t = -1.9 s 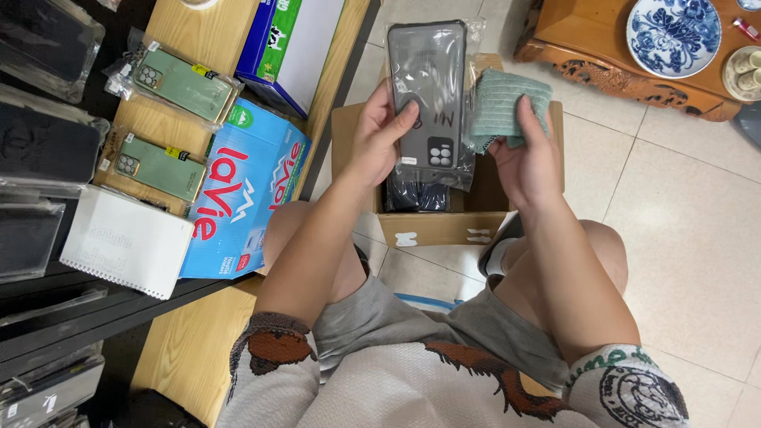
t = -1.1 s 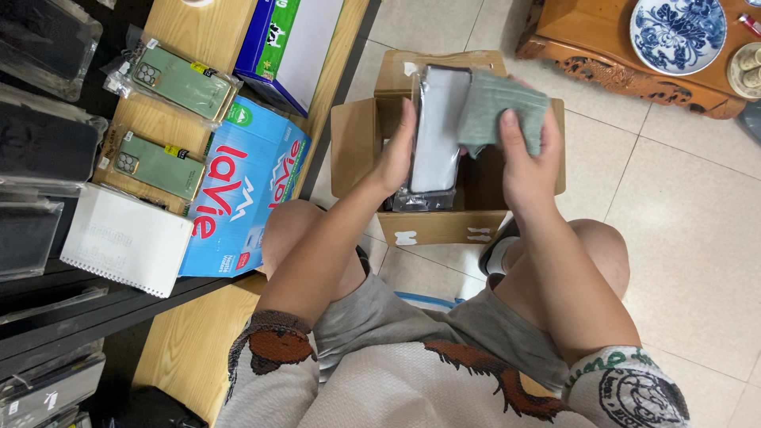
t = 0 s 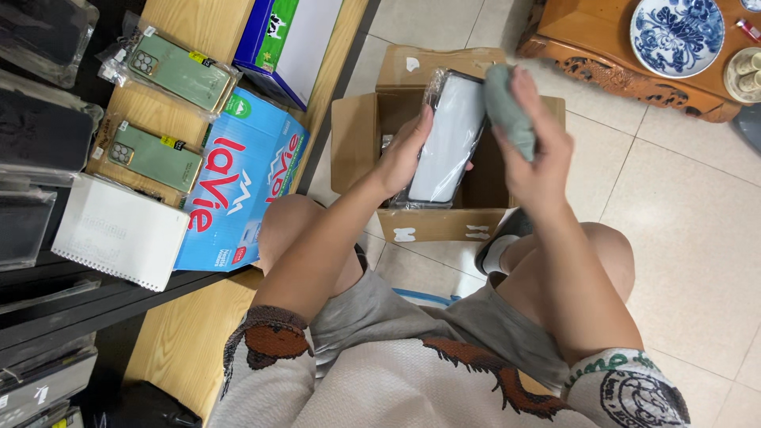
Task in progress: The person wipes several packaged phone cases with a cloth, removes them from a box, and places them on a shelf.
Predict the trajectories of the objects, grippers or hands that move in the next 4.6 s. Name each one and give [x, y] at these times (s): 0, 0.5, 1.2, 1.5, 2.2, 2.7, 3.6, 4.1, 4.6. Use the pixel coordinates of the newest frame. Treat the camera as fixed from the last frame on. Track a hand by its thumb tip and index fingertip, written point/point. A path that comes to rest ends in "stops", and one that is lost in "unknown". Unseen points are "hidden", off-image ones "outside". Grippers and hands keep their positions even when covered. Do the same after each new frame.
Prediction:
green cloth: [508, 109] [444, 221] [479, 185] [461, 188] [458, 190] [448, 188] stops
packaged gray phone case: [447, 138] [382, 104] [373, 153] [336, 181] [180, 224] [176, 199] [219, 233] [161, 223] [155, 172]
left hand: [427, 105]/[473, 130] [350, 77]/[362, 70] [366, 153]/[376, 135] [321, 158]/[334, 161] [198, 160]/[197, 196] [214, 155]/[196, 177] [141, 215]/[193, 179] [213, 229]/[180, 177] [160, 201]/[171, 140]
right hand: [497, 124]/[515, 82] [444, 233]/[415, 213] [451, 173]/[464, 189] [434, 176]/[450, 187] [430, 178]/[449, 190] [420, 179]/[441, 188] [420, 189]/[439, 194] stops

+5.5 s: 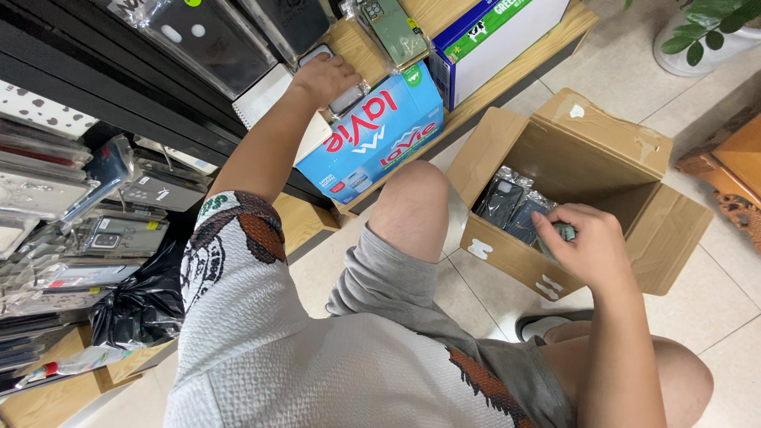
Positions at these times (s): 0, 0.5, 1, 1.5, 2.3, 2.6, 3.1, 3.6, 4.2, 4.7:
green cloth: [562, 233] [562, 232] [563, 232] [560, 232] [559, 231] [570, 232] [571, 231] [570, 238] [598, 231] [594, 239]
packaged green phone case: [394, 31] [394, 31] [394, 31] [394, 31] [394, 31] [399, 23] [400, 26] [551, 68] [609, 187] [574, 155]
left hand: [319, 100]/[355, 79] [323, 105]/[355, 77] [330, 99]/[366, 73] [304, 110]/[315, 95] [414, 78]/[406, 27] [413, 68]/[406, 28] [387, 51]/[393, 20] [487, 109]/[513, 84] [598, 227]/[633, 144] [585, 157]/[589, 149]
right hand: [535, 216]/[546, 231] [536, 215]/[548, 231] [538, 215]/[548, 229] [534, 215]/[547, 233] [536, 215]/[546, 232] [544, 214]/[553, 232] [548, 214]/[554, 230] [570, 189]/[554, 203] [574, 215]/[595, 228] [628, 194]/[598, 198]

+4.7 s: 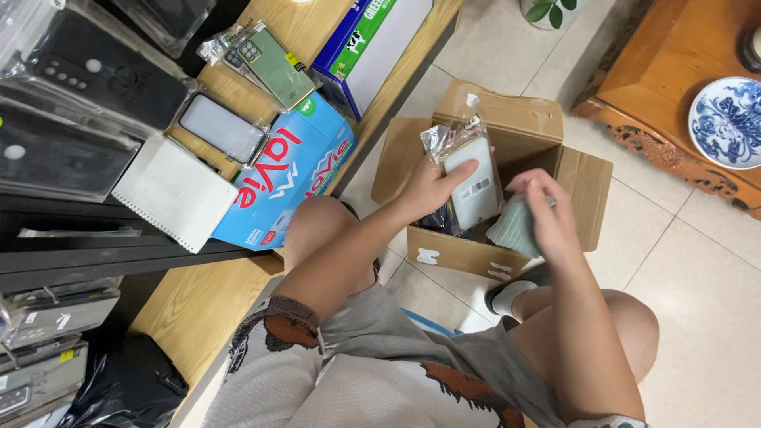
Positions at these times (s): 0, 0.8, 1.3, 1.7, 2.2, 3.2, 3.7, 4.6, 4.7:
green cloth: [517, 226] [491, 188] [538, 183] [525, 179] [504, 184] [547, 162] [484, 181] [503, 185] [493, 201]
packaged green phone case: [468, 178] [469, 218] [466, 212] [468, 215] [470, 224] [470, 191] [470, 155] [461, 191] [460, 194]
left hand: [484, 156]/[486, 144] [480, 195]/[494, 189] [476, 196]/[485, 154] [475, 205]/[494, 164] [480, 206]/[485, 204] [472, 189]/[488, 128] [478, 174]/[481, 116] [462, 191]/[474, 137] [463, 192]/[476, 140]
right hand: [531, 178]/[509, 185] [481, 186]/[499, 170] [527, 181]/[557, 166] [517, 175]/[544, 164] [494, 183]/[520, 170] [539, 152]/[573, 150] [471, 183]/[496, 162] [493, 180]/[513, 170] [474, 200]/[490, 188]

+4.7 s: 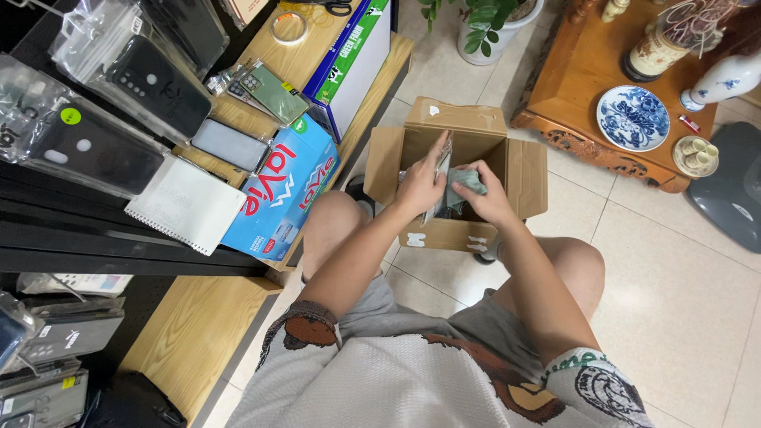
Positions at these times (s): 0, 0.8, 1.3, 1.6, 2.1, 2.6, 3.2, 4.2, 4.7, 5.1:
green cloth: [465, 183] [440, 236] [432, 242] [432, 250] [441, 216] [462, 201] [406, 312] [424, 311] [429, 311] [463, 295]
packaged green phone case: [439, 180] [385, 255] [382, 280] [386, 283] [384, 296] [393, 276] [416, 268] [430, 271] [426, 264] [432, 297]
open cardboard box: [455, 178] [450, 173] [446, 178] [448, 184] [447, 157] [455, 142] stops
left hand: [441, 177]/[446, 131] [386, 252]/[376, 224] [382, 275]/[370, 245] [387, 276]/[374, 246] [385, 291]/[373, 260] [400, 269]/[388, 238] [432, 270]/[427, 234] [431, 289]/[431, 252] [428, 302]/[431, 280] [437, 303]/[440, 270]
right hand: [450, 184]/[461, 173] [436, 247]/[439, 233] [428, 251]/[432, 238] [429, 255]/[435, 243] [443, 225]/[446, 210] [457, 200]/[473, 192] [409, 325]/[395, 305] [423, 325]/[413, 301] [423, 322]/[419, 301] [451, 303]/[456, 280]

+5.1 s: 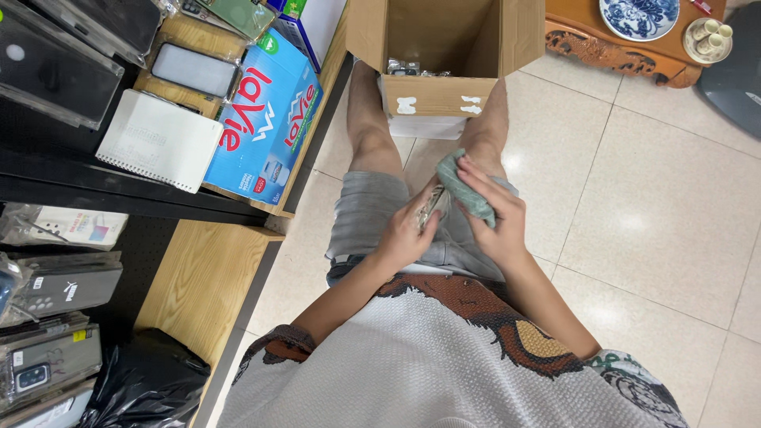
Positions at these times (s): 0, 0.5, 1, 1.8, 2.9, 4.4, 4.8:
green cloth: [464, 188] [460, 202] [486, 198] [438, 219] [459, 141] [450, 172] [493, 16]
packaged green phone case: [433, 204] [425, 207] [443, 204] [434, 195] [451, 122] [391, 24] [410, 30]
open cardboard box: [442, 45] [442, 45] [442, 45] [442, 45] [442, 45] [451, 93] [450, 55]
left hand: [439, 211]/[438, 174] [435, 207]/[435, 165] [443, 213]/[450, 175] [440, 228]/[441, 219] [453, 140]/[460, 95] [395, 15]/outside [415, 35]/outside
right hand: [451, 199]/[455, 171] [450, 219]/[449, 191] [473, 208]/[477, 180] [436, 235]/[428, 210] [449, 160]/[451, 132] [453, 174]/[455, 173] [484, 27]/[491, 1]

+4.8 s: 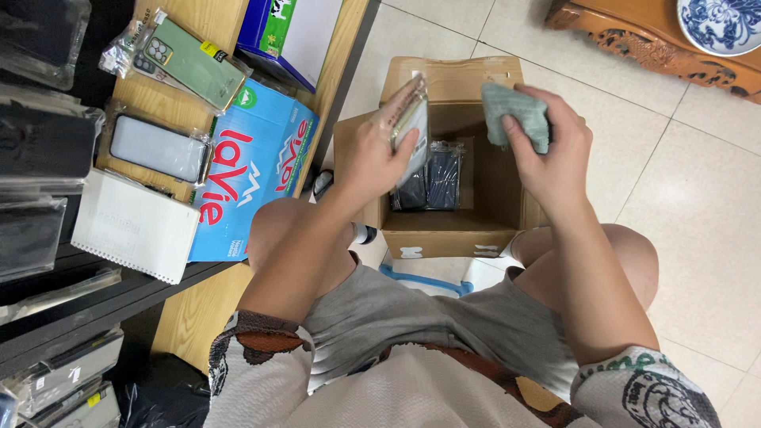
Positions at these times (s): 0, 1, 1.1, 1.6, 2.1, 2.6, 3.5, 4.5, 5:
green cloth: [515, 115] [509, 117] [454, 153] [496, 121] [503, 125] [512, 109] [453, 164] [536, 104] [512, 152]
packaged green phone case: [407, 128] [442, 163] [435, 182] [441, 168] [446, 144] [451, 152] hidden [458, 154] [451, 162]
left hand: [413, 134]/[411, 83] [447, 152]/[453, 109] [444, 163]/[455, 155] [448, 158]/[453, 139] [448, 152]/[454, 139] [448, 160]/[451, 149] [440, 167]/[456, 135] [456, 170]/[454, 155] [457, 155]/[418, 97]
right hand: [502, 126]/[515, 96] [508, 134]/[517, 111] [472, 175]/[453, 161] [506, 143]/[500, 119] [507, 146]/[490, 132] [520, 127]/[503, 108] [472, 222]/[454, 173] [533, 111]/[548, 82] [494, 151]/[502, 134]

